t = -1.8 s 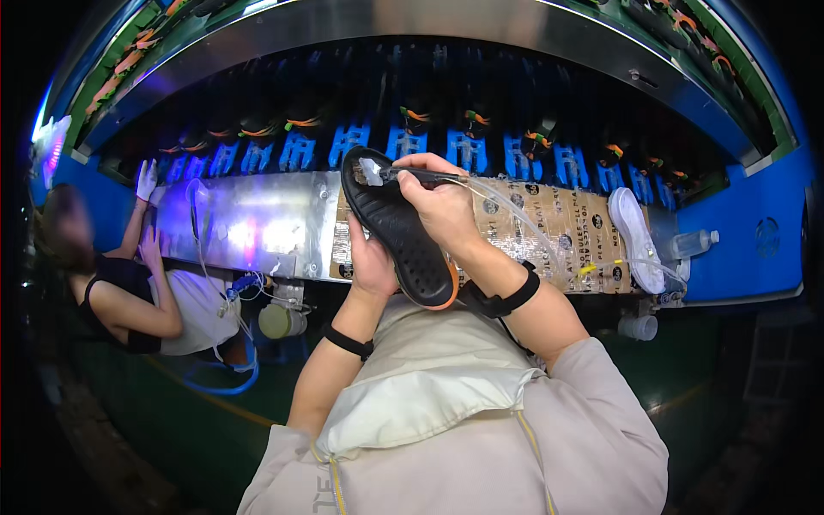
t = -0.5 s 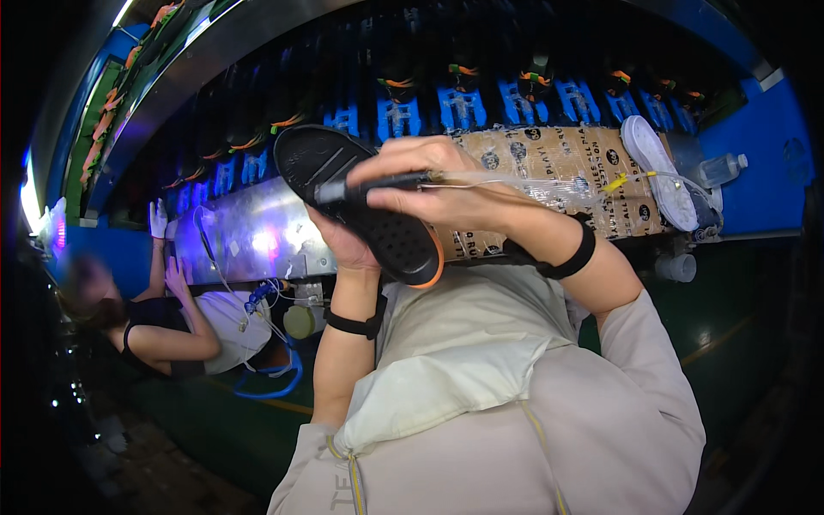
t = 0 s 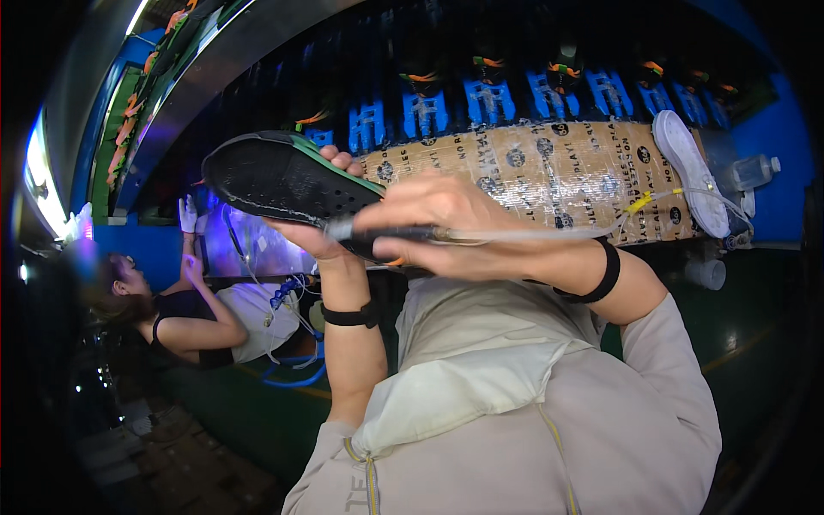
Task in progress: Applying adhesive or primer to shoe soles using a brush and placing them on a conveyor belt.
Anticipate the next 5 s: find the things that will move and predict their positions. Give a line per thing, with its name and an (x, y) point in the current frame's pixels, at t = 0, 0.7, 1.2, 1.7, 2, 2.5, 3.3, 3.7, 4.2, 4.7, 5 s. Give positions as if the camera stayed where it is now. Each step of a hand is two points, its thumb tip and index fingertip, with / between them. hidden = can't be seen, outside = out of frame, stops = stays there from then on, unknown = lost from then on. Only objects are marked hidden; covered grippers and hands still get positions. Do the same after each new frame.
glue brush with feed tube: (393, 233) (435, 227) (419, 226) (403, 228) (433, 158) (413, 154) (366, 184) (322, 157) (344, 202) (354, 238) (368, 256)
black sole with orange heel: (303, 193) (288, 145) (378, 111) (380, 127) (311, 176) (376, 199) (362, 185) (350, 186) (342, 176) (311, 172) (281, 181)
left hand: (256, 206)/(321, 146) (215, 186)/(313, 97) (321, 61)/(387, 83) (347, 75)/(394, 113) (242, 200)/(286, 152) (353, 219)/(390, 192) (337, 206)/(369, 170) (325, 208)/(359, 166) (322, 204)/(354, 160) (304, 212)/(340, 170) (278, 206)/(319, 166)
right hand: (384, 257)/(361, 229) (420, 254)/(392, 238) (424, 242)/(383, 234) (405, 253)/(371, 242) (433, 181)/(414, 166) (394, 164)/(393, 158) (352, 194)/(347, 180) (321, 173)/(303, 150) (333, 223)/(318, 213) (343, 243)/(319, 232) (360, 276)/(328, 271)

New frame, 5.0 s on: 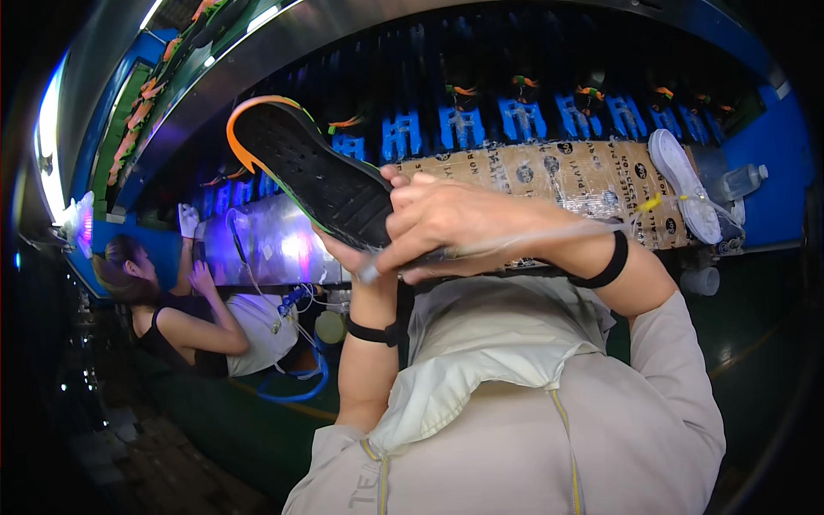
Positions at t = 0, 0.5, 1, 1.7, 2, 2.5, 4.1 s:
glue brush with feed tube: (422, 259) (431, 264) (437, 244) (496, 159) (500, 176) (497, 193) (487, 203)
black sole with orange heel: (322, 180) (288, 165) (361, 121) (292, 150) (144, 71) (181, 53) (182, 49)
left hand: (315, 207)/(365, 168) (261, 208)/(323, 144) (291, 141)/(360, 119) (234, 176)/(310, 135) (153, 144)/(187, 94) (184, 75)/(172, 72) outside
right hand: (411, 279)/(380, 273) (428, 286)/(401, 277) (439, 255)/(406, 245) (494, 186)/(484, 146) (492, 189)/(486, 164) (496, 205)/(489, 185) (484, 215)/(478, 195)

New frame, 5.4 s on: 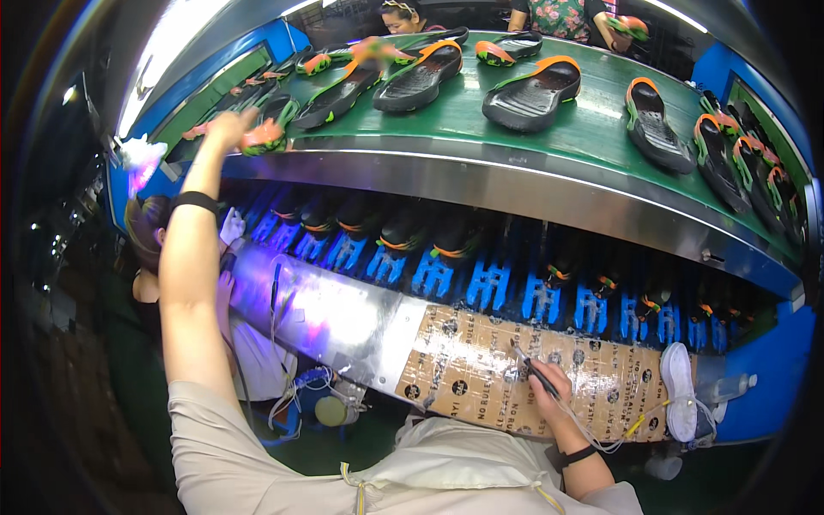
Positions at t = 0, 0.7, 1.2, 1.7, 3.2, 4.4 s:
glue brush with feed tube: (536, 372) (535, 371) (550, 354) (485, 344) (452, 376) (450, 404)
black sole with orange heel: (266, 126) (308, 109) (423, 339) (456, 369) (418, 350) (445, 304)
left hand: (255, 112)/(243, 119) (302, 117)/(313, 116) (412, 342)/(433, 321) (410, 341)/(459, 331) (371, 326)/(417, 311) (394, 247)/(455, 254)
right hand: (531, 379)/(534, 364) (528, 375)/(531, 361) (546, 355)/(540, 344) (474, 344)/(468, 332) (440, 387)/(431, 370) (441, 409)/(420, 393)

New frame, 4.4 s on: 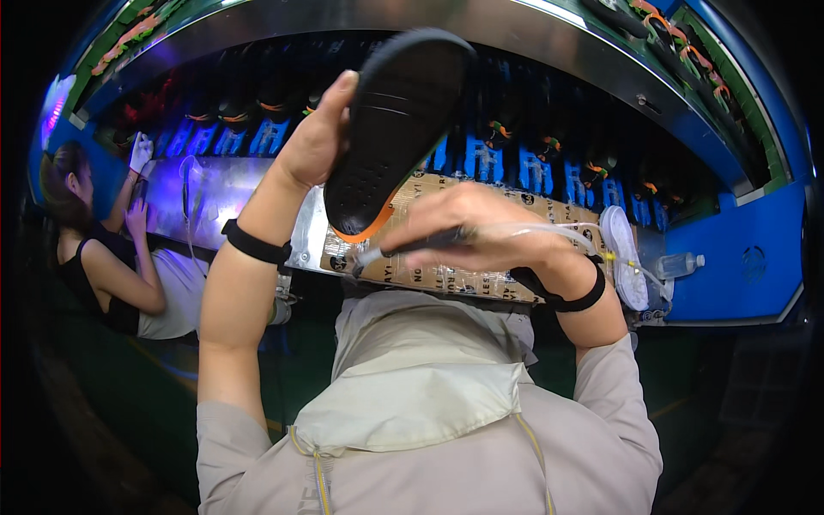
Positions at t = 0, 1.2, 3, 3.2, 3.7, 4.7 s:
glue brush with feed tube: (418, 243) (408, 190) (361, 251) (361, 222) (369, 226) (383, 242)
black sole with orange heel: (393, 131) (349, 235) (294, 166) (286, 158) (263, 133) (377, 152)
left hand: (334, 67)/(399, 81) (322, 237)/(362, 228) (268, 194)/(332, 157) (258, 187)/(325, 146) (226, 164)/(301, 112) (332, 117)/(358, 127)
right hand: (408, 253)/(381, 234) (397, 193)/(394, 189) (344, 251)/(326, 233) (351, 244)/(331, 224) (367, 257)/(348, 239) (386, 257)/(355, 238)

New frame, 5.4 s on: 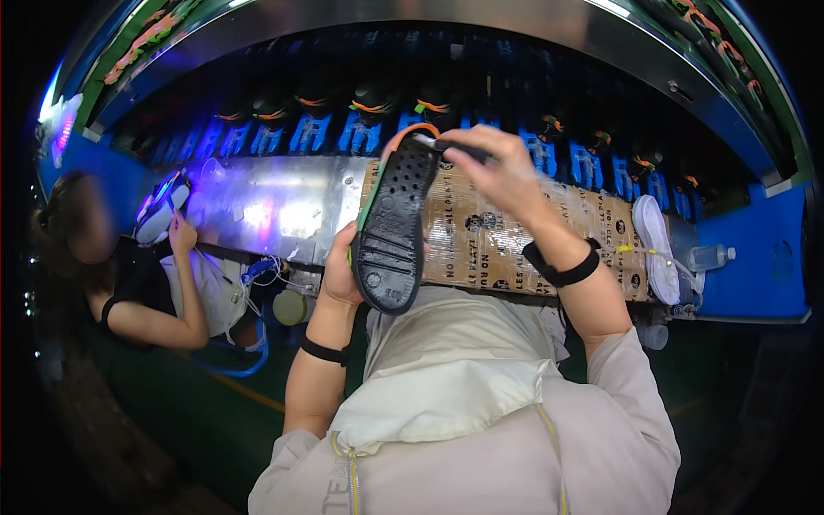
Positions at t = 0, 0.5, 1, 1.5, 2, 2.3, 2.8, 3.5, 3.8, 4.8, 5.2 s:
glue brush with feed tube: (457, 149) (490, 167) (483, 203) (479, 216) (474, 214) (471, 216) (482, 191) (400, 189) (437, 249) (399, 234) (396, 243)
black sole with orange heel: (394, 221) (330, 185) outside outside outside outside outside hidden hidden hidden hidden
black sole with orange heel: hidden hidden hidden hidden (170, 28) (146, 56) (310, 182) (397, 214) (373, 204) (347, 194) (305, 164)
left hand: (350, 216)/(407, 208) (265, 182)/(336, 159) (159, 41)/(169, 34) outside (153, 24)/(153, 29) (152, 56)/(142, 64) (291, 177)/(325, 156) (348, 199)/(396, 180) (323, 191)/(382, 175) (298, 186)/(345, 156) (258, 162)/(337, 136)
right hand: (445, 164)/(443, 147) (483, 186)/(478, 157) (477, 210)/(478, 191) (475, 224)/(476, 206) (473, 225)/(473, 205) (469, 223)/(468, 207) (476, 196)/(472, 186) (391, 193)/(386, 177) (428, 250)/(418, 234) (387, 245)/(374, 231) (385, 276)/(365, 259)

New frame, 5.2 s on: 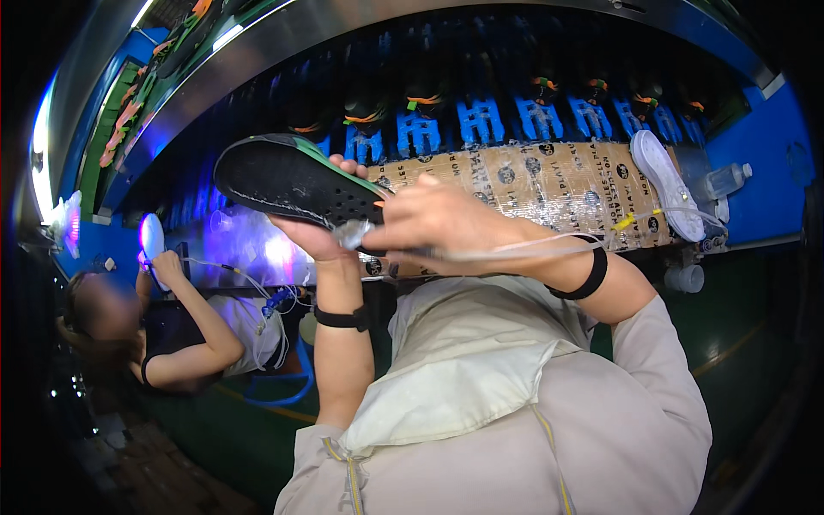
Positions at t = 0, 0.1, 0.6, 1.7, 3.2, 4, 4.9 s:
glue brush with feed tube: (402, 245) (411, 278) (418, 229) (422, 184) (370, 190) (361, 199) (390, 254)
black sole with orange heel: (303, 191) (300, 189) (307, 135) (328, 147) (375, 205) (333, 186) (275, 161)
left hand: (259, 202)/(325, 157) (249, 196)/(312, 150) (236, 144)/(327, 98) (270, 146)/(322, 121) (349, 220)/(375, 191) (304, 215)/(342, 172) (243, 202)/(298, 138)
right hand: (398, 279)/(375, 267) (410, 291)/(388, 281) (411, 248)/(388, 235) (419, 197)/(400, 183) (360, 189)/(349, 174) (359, 234)/(341, 219) (388, 272)/(369, 263)

